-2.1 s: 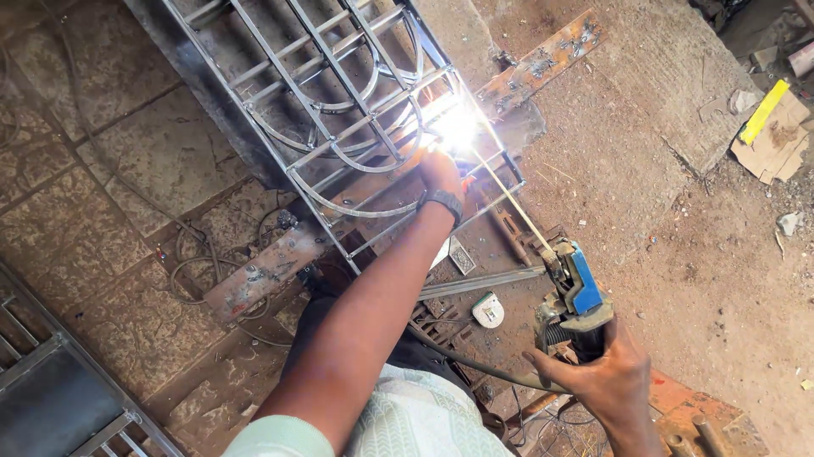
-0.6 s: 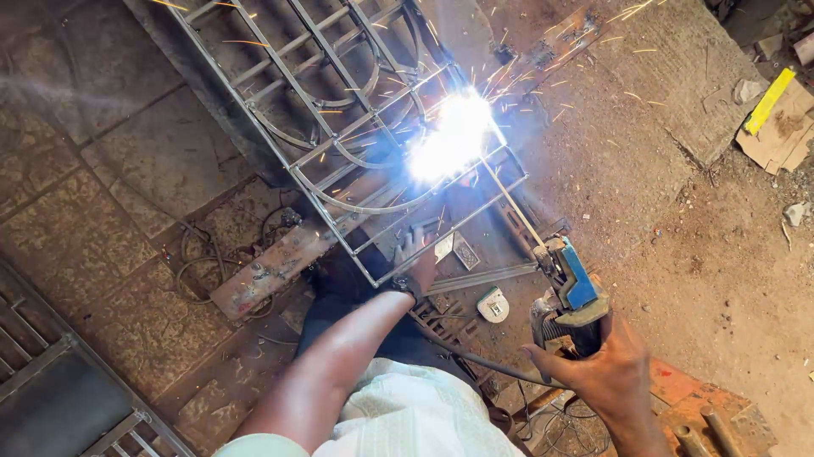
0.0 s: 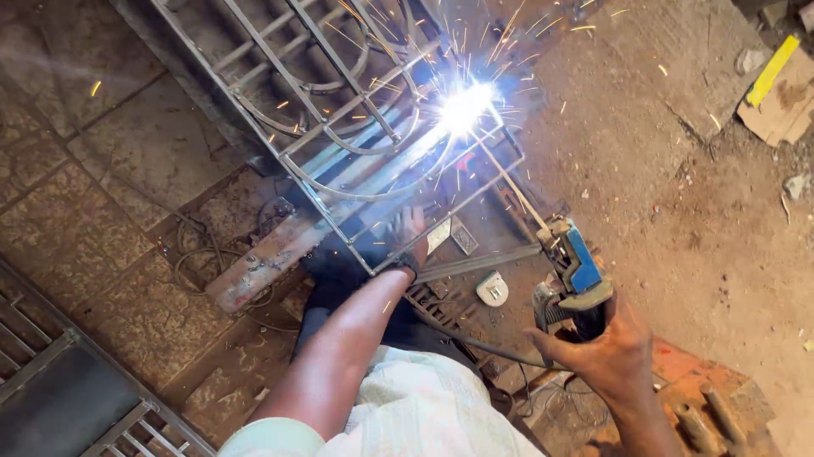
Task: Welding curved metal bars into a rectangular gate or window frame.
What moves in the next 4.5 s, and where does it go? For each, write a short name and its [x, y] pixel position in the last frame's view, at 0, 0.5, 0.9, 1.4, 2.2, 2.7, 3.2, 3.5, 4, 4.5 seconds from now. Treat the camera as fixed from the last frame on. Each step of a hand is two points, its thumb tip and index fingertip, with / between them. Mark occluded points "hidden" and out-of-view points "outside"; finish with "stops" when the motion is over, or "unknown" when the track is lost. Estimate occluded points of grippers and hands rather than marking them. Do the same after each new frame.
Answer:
blue and black electrode holder with welding rod: [575, 279] [595, 275] [615, 273] [612, 269] [611, 271] [638, 252] [534, 184] [507, 257] [447, 303] [393, 314]
short square steel bar piece: hidden hidden [429, 229] [400, 146] [413, 147] [375, 147] [369, 154] [364, 146] stops
left hand: [419, 221]/[419, 207] [414, 216]/[413, 211] [437, 223]/[433, 219] [413, 150]/[414, 165] [420, 151]/[421, 160] [379, 160]/[377, 166] [363, 165]/[364, 163] [356, 162]/[360, 162] stops
right hand: [534, 329]/[578, 290] [543, 323]/[587, 288] [551, 318]/[593, 290] [550, 311]/[592, 281] [549, 317]/[590, 287] [564, 297]/[613, 264] [448, 237]/[521, 193] [425, 294]/[498, 264] [381, 332]/[444, 307] [339, 356]/[392, 322]

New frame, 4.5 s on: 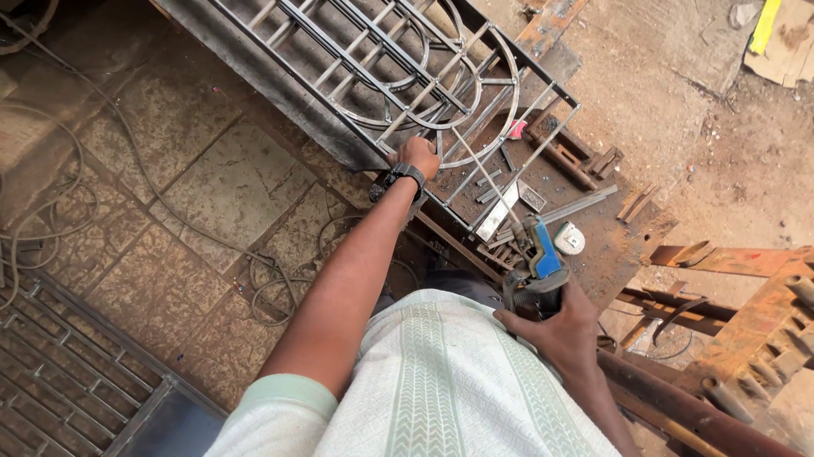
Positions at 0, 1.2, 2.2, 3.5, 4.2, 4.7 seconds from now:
blue and black electrode holder with welding rod: [539, 267] [532, 264] [534, 269] [549, 281] [543, 286] [543, 289]
left hand: [431, 160]/[435, 156] [435, 163]/[425, 147] [443, 158]/[430, 150] [429, 151]/[417, 136] [404, 127]/[398, 120] [391, 138]/[380, 135]
right hand: [500, 314]/[538, 274] [497, 315]/[532, 274] [499, 316]/[538, 264] [512, 330]/[549, 289] [513, 339]/[547, 292] [511, 341]/[543, 293]

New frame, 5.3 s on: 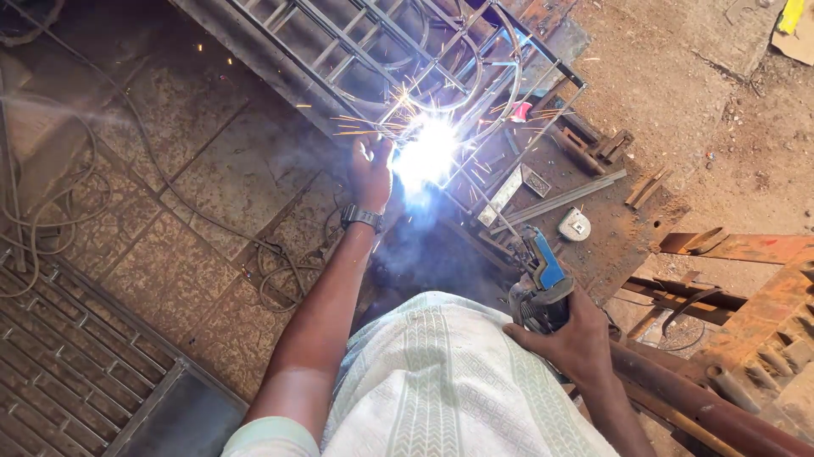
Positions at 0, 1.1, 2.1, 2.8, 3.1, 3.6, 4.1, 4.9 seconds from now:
blue and black electrode holder with welding rod: [541, 277] [762, 145] [776, 94] outside outside outside [726, 198] [684, 200]
left hand: [389, 141]/[380, 140] [505, 213]/[505, 201] [543, 211]/[536, 208] [517, 133]/[514, 138] stops
right hand: [508, 330]/[542, 281] [669, 173]/[721, 147] [728, 133]/[749, 95] [798, 171]/[791, 133] outside outside [707, 253]/[713, 206] [667, 257]/[683, 216]

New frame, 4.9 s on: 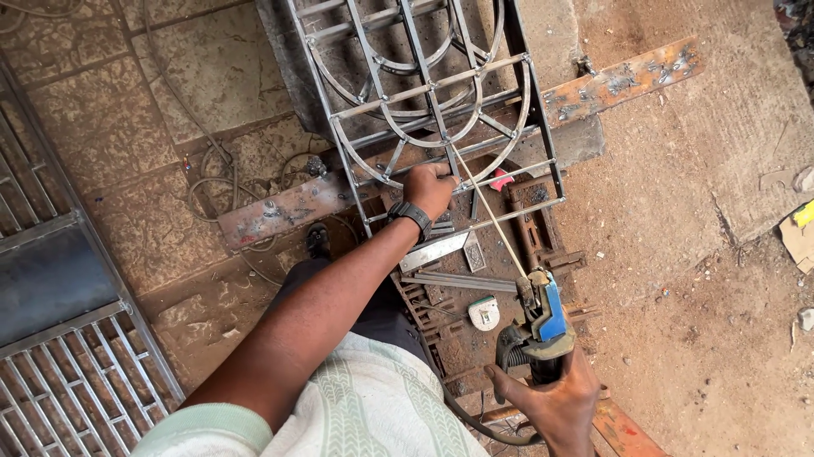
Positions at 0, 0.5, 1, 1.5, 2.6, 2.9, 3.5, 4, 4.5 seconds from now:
blue and black electrode holder with welding rod: [543, 328] [544, 328] [540, 330] [542, 326] [627, 278] [632, 277] [458, 335] [420, 308] [417, 308]
short square steel bar piece: [452, 161] [453, 165] [454, 168] hidden [464, 174] [463, 165] stops
left hand: [457, 178]/[456, 174] [456, 183]/[452, 184] [457, 182]/[452, 184] [462, 180]/[451, 179] [468, 185]/[465, 181] [468, 187]/[455, 180] [450, 226]/[451, 223] [401, 314]/[420, 314] [395, 316]/[416, 319]
right hand: [494, 370]/[534, 342] [493, 373]/[537, 337] [492, 373]/[532, 339] [497, 369]/[538, 333] [552, 298]/[612, 279] [544, 281]/[601, 280] [390, 337]/[443, 344] [368, 318]/[414, 317] [364, 317]/[411, 317]

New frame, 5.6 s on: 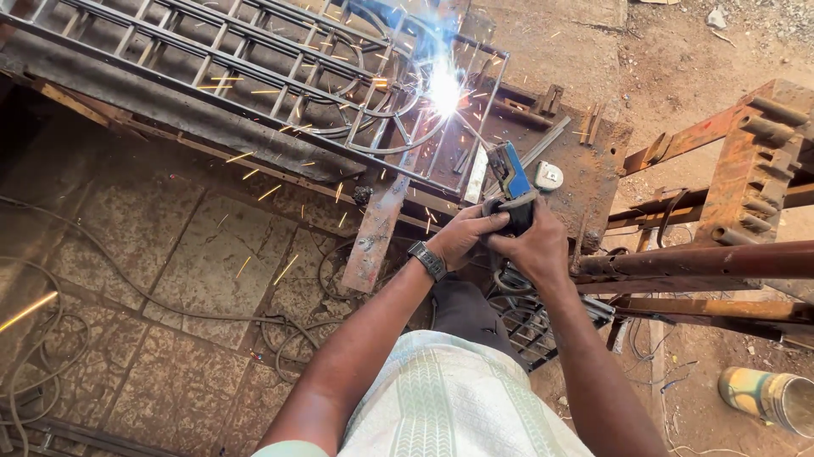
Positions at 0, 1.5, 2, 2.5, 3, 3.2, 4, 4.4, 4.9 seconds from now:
blue and black electrode holder with welding rod: [511, 188] [445, 158] [447, 158] [448, 158] [447, 160] [448, 161] [454, 161] [452, 181] [451, 183]
left hand: [503, 215]/[515, 211] [444, 189]/[455, 179] [445, 189]/[456, 181] [445, 189]/[457, 184] [446, 191]/[457, 183] [446, 192]/[456, 185] [450, 193]/[459, 176] [451, 214]/[463, 208] [448, 215]/[460, 208]
right hand: [492, 235]/[515, 199] [438, 208]/[456, 163] [439, 210]/[455, 166] [441, 210]/[459, 168] [439, 214]/[459, 158] [442, 214]/[460, 164] [443, 211]/[456, 181] [447, 236]/[461, 194] [444, 236]/[459, 196]

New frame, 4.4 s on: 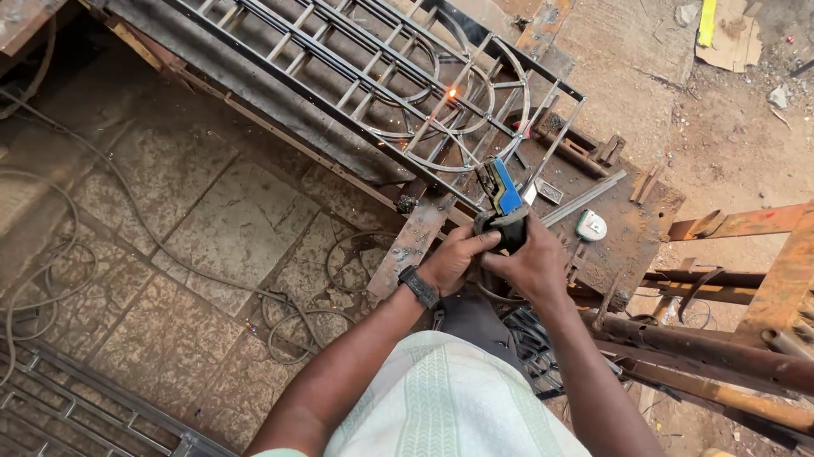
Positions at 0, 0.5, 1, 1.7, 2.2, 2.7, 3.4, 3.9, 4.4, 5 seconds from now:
blue and black electrode holder with welding rod: [502, 203] [500, 205] [497, 201] [531, 207] [528, 208] [524, 208] [520, 209] [518, 208] [531, 171] [524, 170]
left hand: [494, 236]/[505, 231] [491, 236]/[503, 230] [489, 231]/[499, 230] [520, 235]/[531, 238] [519, 238]/[529, 237] [515, 236]/[528, 237] [512, 236]/[525, 235] [510, 234]/[523, 232] [510, 194]/[522, 194] [505, 193]/[517, 192]
right hand: [486, 256]/[508, 217] [483, 255]/[505, 219] [483, 253]/[505, 217] [514, 258]/[532, 227] [506, 259]/[526, 225] [505, 257]/[527, 228] [501, 256]/[525, 229] [502, 255]/[522, 226] [506, 207]/[530, 187] [501, 208]/[524, 185]

